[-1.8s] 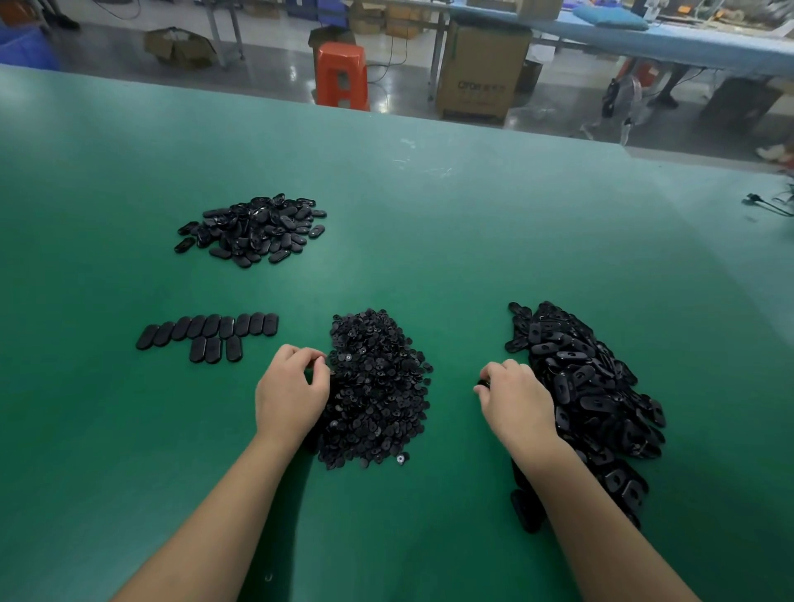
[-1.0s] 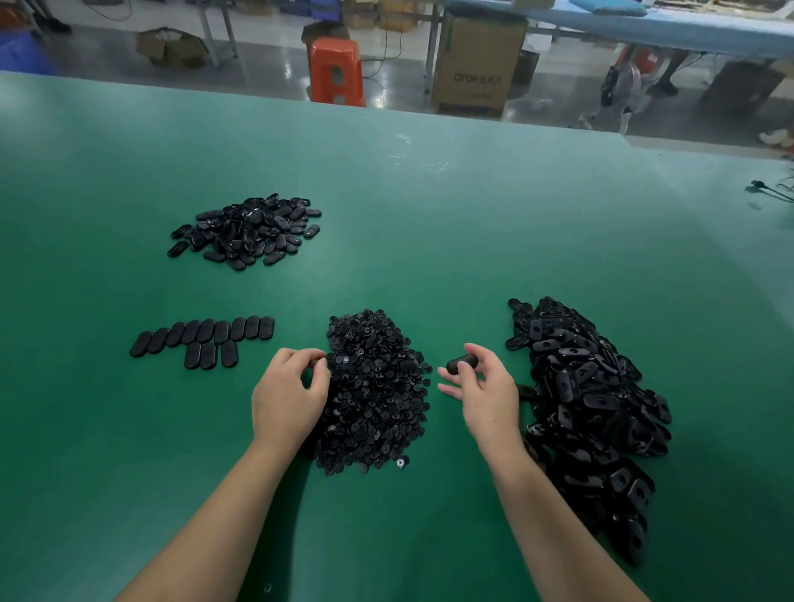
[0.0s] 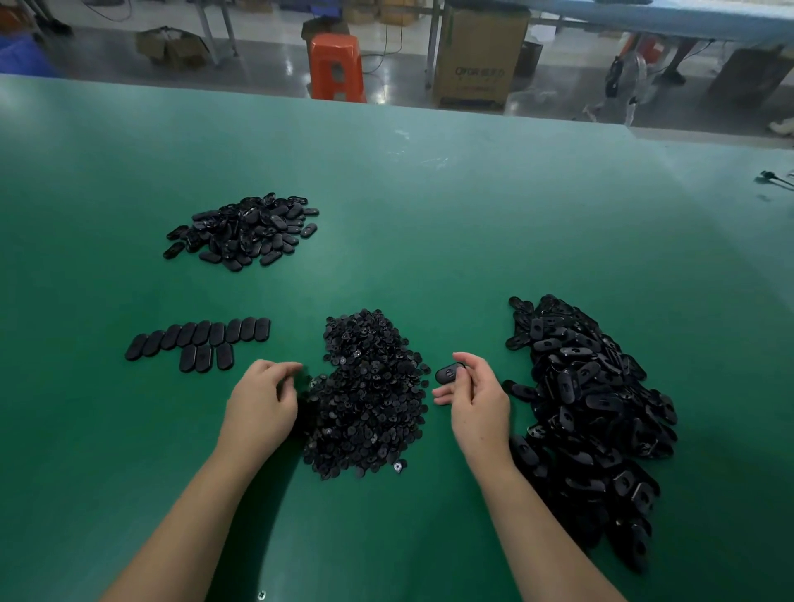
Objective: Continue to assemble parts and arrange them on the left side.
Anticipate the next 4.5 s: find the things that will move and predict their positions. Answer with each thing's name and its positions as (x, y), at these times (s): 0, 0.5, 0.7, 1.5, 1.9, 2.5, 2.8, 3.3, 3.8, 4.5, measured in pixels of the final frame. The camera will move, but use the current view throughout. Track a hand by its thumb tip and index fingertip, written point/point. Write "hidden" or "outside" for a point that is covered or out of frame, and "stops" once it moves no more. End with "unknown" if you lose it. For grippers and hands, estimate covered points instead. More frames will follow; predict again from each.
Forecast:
small black round insert: hidden hidden hidden (394, 351) (423, 355) (451, 362) hidden hidden hidden hidden
left hand: (290, 376)/(302, 364) (314, 379)/(313, 369) (324, 377)/(322, 369) (388, 356)/(394, 355) (420, 361)/(419, 363) (449, 363)/(448, 369) (449, 363)/(450, 370) (458, 364)/(444, 359) (452, 372)/(444, 369) (450, 366)/(453, 368)

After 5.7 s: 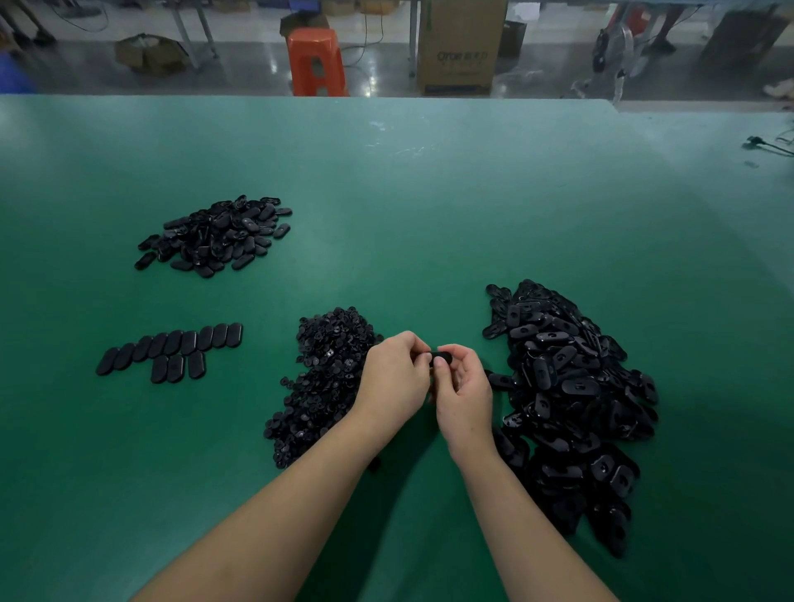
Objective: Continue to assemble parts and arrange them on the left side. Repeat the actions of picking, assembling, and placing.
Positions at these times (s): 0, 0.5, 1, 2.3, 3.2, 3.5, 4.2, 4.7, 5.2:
black oval plastic shell: (439, 359) (439, 357) (401, 345) (208, 360) stops
black oval plastic shell: hidden hidden hidden hidden hidden hidden (441, 343) (420, 361) (419, 365)
left hand: (420, 350)/(426, 356) (422, 353)/(430, 350) (397, 349)/(396, 335) (206, 361)/(211, 369) (269, 367)/(273, 372) (270, 366)/(273, 374) (288, 370)/(281, 378) (275, 373)/(284, 371) (281, 382)/(289, 375)
right hand: (438, 360)/(437, 353) (439, 360)/(436, 354) (444, 358)/(435, 347) (434, 358)/(425, 356) (422, 368)/(415, 368) (501, 373)/(491, 354) (443, 336)/(441, 333) (426, 365)/(426, 341) (427, 363)/(427, 360)

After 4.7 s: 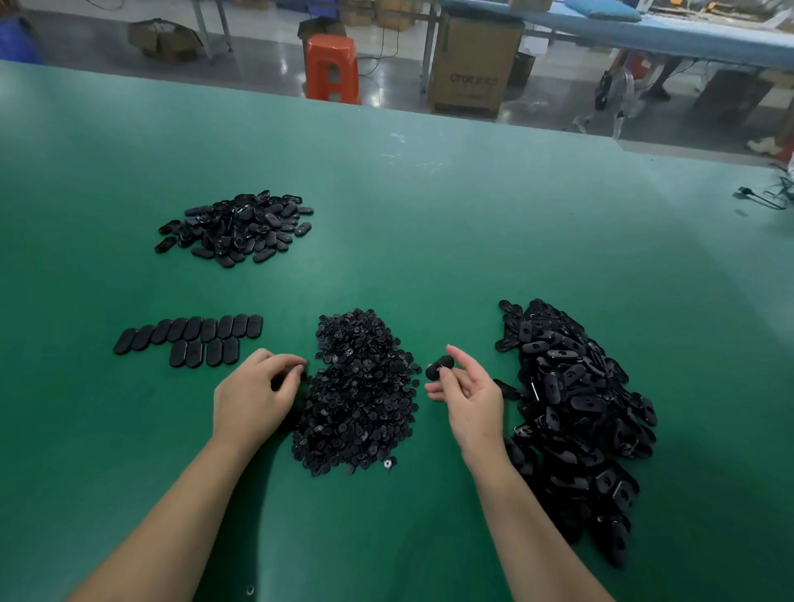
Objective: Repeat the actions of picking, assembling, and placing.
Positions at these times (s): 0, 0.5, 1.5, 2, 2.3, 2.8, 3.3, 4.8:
black oval plastic shell: (439, 367) (438, 371) (444, 368) (448, 364) (450, 365) (453, 365) (449, 367) (456, 368)
small black round insert: hidden (303, 373) (444, 355) (439, 359) hidden hidden hidden hidden
left hand: (296, 368)/(304, 366) (301, 376)/(310, 370) (436, 356)/(443, 359) (428, 359)/(437, 358) (433, 360)/(443, 359) (442, 363)/(446, 366) (445, 372)/(445, 365) (436, 365)/(444, 365)
right hand: (444, 372)/(446, 349) (446, 369)/(447, 367) (450, 370)/(448, 367) (451, 368)/(454, 363) (453, 370)/(452, 366) (455, 371)/(454, 368) (453, 369)/(454, 364) (450, 371)/(450, 362)

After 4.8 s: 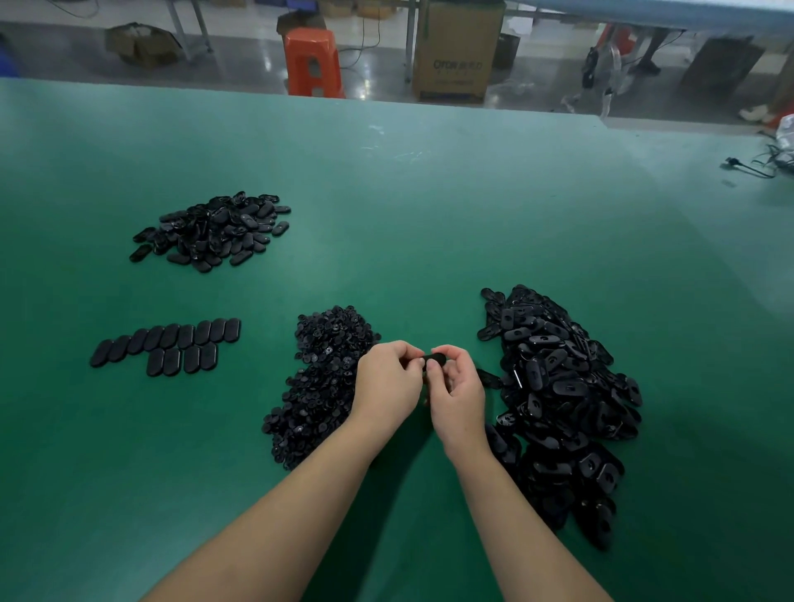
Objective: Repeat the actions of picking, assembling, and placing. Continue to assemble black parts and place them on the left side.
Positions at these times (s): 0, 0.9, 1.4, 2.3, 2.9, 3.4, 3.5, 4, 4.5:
black oval plastic shell: (434, 360) (252, 346) (236, 358) (223, 353) stops
black oval plastic shell: (490, 380) (490, 380) (490, 380) (490, 380) (478, 378) (451, 367) (440, 361) (424, 358) (422, 357)
left hand: (414, 358)/(423, 358) (249, 353)/(240, 351) (233, 365)/(238, 361) (272, 365)/(278, 364) (287, 376)/(301, 364) (282, 372)/(296, 363) (279, 376)/(298, 364) (282, 371)/(292, 365) (285, 360)/(285, 358)
right hand: (429, 363)/(428, 354) (436, 361)/(423, 357) (434, 363)/(423, 359) (428, 362)/(416, 363) (475, 373)/(471, 352) (441, 367)/(439, 369) (433, 350)/(433, 354) (428, 367)/(435, 347) (425, 368)/(423, 346)

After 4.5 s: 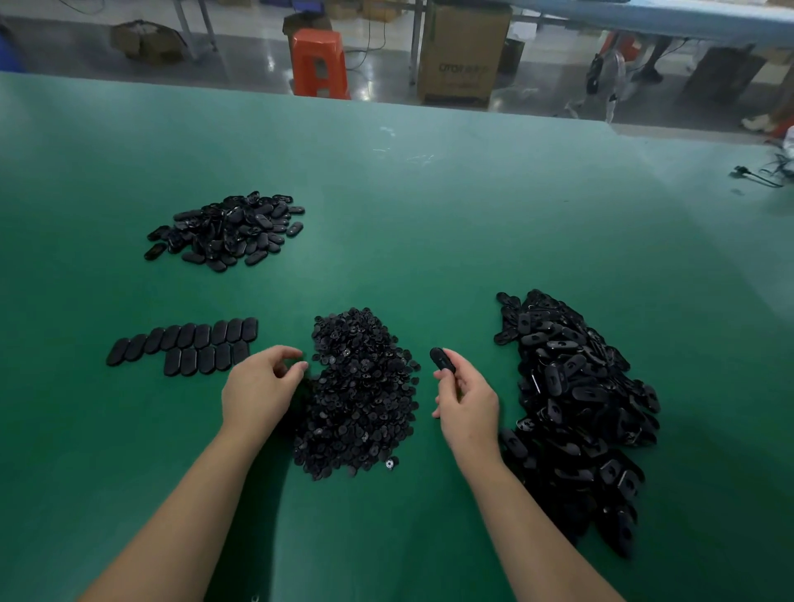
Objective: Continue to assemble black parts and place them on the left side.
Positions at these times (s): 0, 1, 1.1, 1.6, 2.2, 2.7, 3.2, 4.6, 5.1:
small black round insert: hidden (389, 348) (408, 351) (441, 363) hidden hidden hidden hidden hidden
left hand: (303, 362)/(303, 359) (382, 350)/(382, 351) (400, 354)/(400, 356) (437, 369)/(436, 368) (445, 363)/(446, 366) (447, 360)/(437, 364) (443, 364)/(445, 365) (435, 370)/(441, 369) (432, 383)/(430, 377)
right hand: (444, 372)/(443, 350) (454, 368)/(457, 368) (457, 366)/(459, 368) (456, 368)/(454, 350) (461, 368)/(449, 359) (463, 369)/(450, 360) (458, 369)/(448, 364) (450, 370)/(446, 367) (456, 364)/(445, 361)

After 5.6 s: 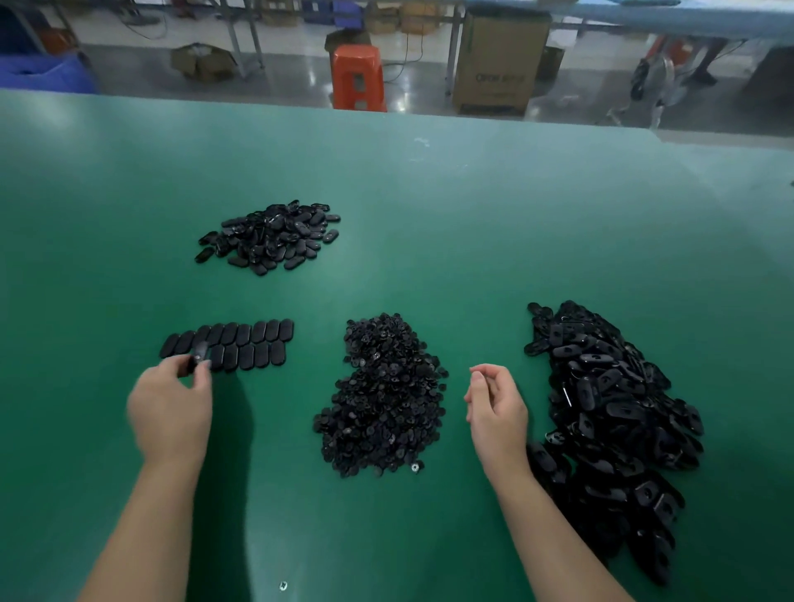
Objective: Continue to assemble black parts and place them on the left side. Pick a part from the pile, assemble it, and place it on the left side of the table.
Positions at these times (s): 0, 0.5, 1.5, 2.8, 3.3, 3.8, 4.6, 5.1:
left hand: (199, 366)/(186, 367) (190, 364)/(189, 356) (193, 378)/(190, 364) (566, 464)/(522, 418) unknown

